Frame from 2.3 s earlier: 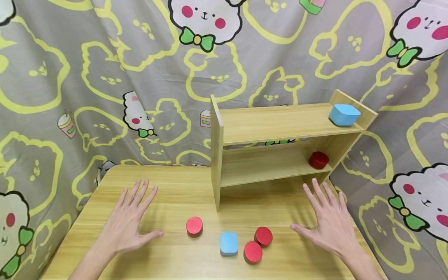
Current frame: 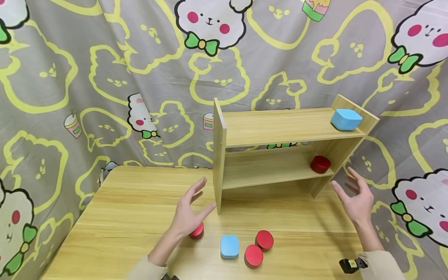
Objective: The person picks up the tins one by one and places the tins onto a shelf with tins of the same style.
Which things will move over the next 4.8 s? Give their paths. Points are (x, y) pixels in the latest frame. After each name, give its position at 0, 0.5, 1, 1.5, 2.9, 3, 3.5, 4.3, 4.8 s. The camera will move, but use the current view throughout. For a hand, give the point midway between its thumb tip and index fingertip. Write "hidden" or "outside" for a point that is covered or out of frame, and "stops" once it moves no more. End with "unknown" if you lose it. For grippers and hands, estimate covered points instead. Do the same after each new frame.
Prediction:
wooden shelf: (283, 152) (283, 152) (283, 152) (283, 152) (277, 152) (275, 152) (268, 151) (256, 151) (247, 151)
left hand: (210, 192) (217, 184) (222, 178) (223, 175) (212, 173) (211, 172) (203, 170) (189, 167) (180, 166)
right hand: (344, 177) (345, 170) (344, 167) (340, 168) (334, 171) (332, 171) (327, 172) (316, 175) (307, 175)

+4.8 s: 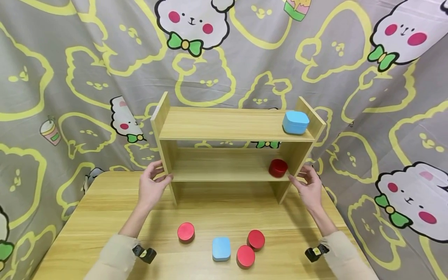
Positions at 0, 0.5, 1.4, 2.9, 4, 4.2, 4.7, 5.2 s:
round red tin: (186, 233) (186, 233) (186, 233) (185, 232) (189, 228) (194, 226) (212, 215) (226, 208)
left hand: (167, 170) (163, 170) (163, 195) (186, 236) (189, 232) (194, 230) (212, 219) (226, 212)

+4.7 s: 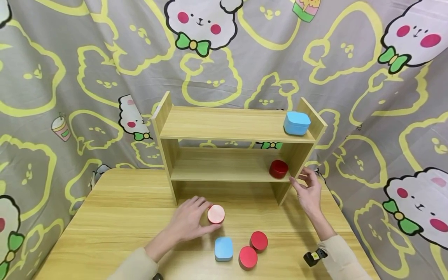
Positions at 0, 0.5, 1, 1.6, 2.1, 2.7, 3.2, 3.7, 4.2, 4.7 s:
round red tin: (216, 215) (230, 208) (243, 195) (248, 179) (256, 174) (258, 173) (260, 170) stops
left hand: (216, 219) (230, 212) (242, 199) (249, 183) (256, 178) (258, 175) (260, 173) (260, 171) (251, 171) (244, 180)

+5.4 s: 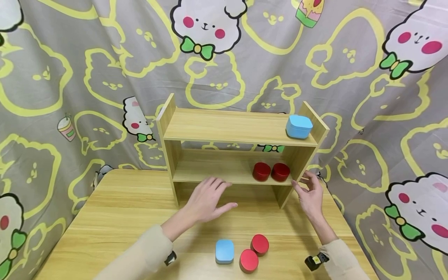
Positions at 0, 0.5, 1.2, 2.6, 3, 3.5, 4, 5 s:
square blue tin: (225, 251) (225, 251) (225, 251) (224, 251) (225, 253) (225, 244) (231, 233) (249, 213)
left hand: (235, 196) (228, 215) (224, 244) (223, 255) (224, 257) (225, 248) (230, 237) (246, 216)

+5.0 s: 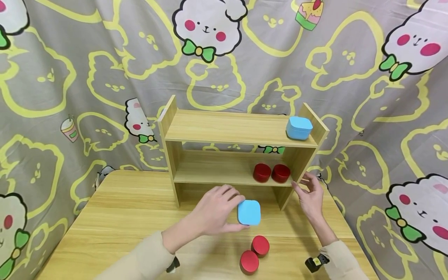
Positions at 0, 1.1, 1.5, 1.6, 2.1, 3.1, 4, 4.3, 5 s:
square blue tin: (249, 213) (264, 165) (269, 146) (269, 144) (269, 133) (275, 129) stops
left hand: (246, 217) (261, 168) (266, 150) (267, 147) (267, 134) (274, 126) (272, 121) (268, 130) (261, 156)

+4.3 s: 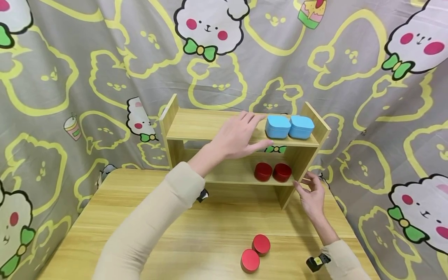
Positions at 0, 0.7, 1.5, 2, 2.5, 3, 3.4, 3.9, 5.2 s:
left hand: (270, 129) (263, 156) (254, 184) (252, 210) (253, 233) (253, 252) (252, 262) (253, 265) (246, 260)

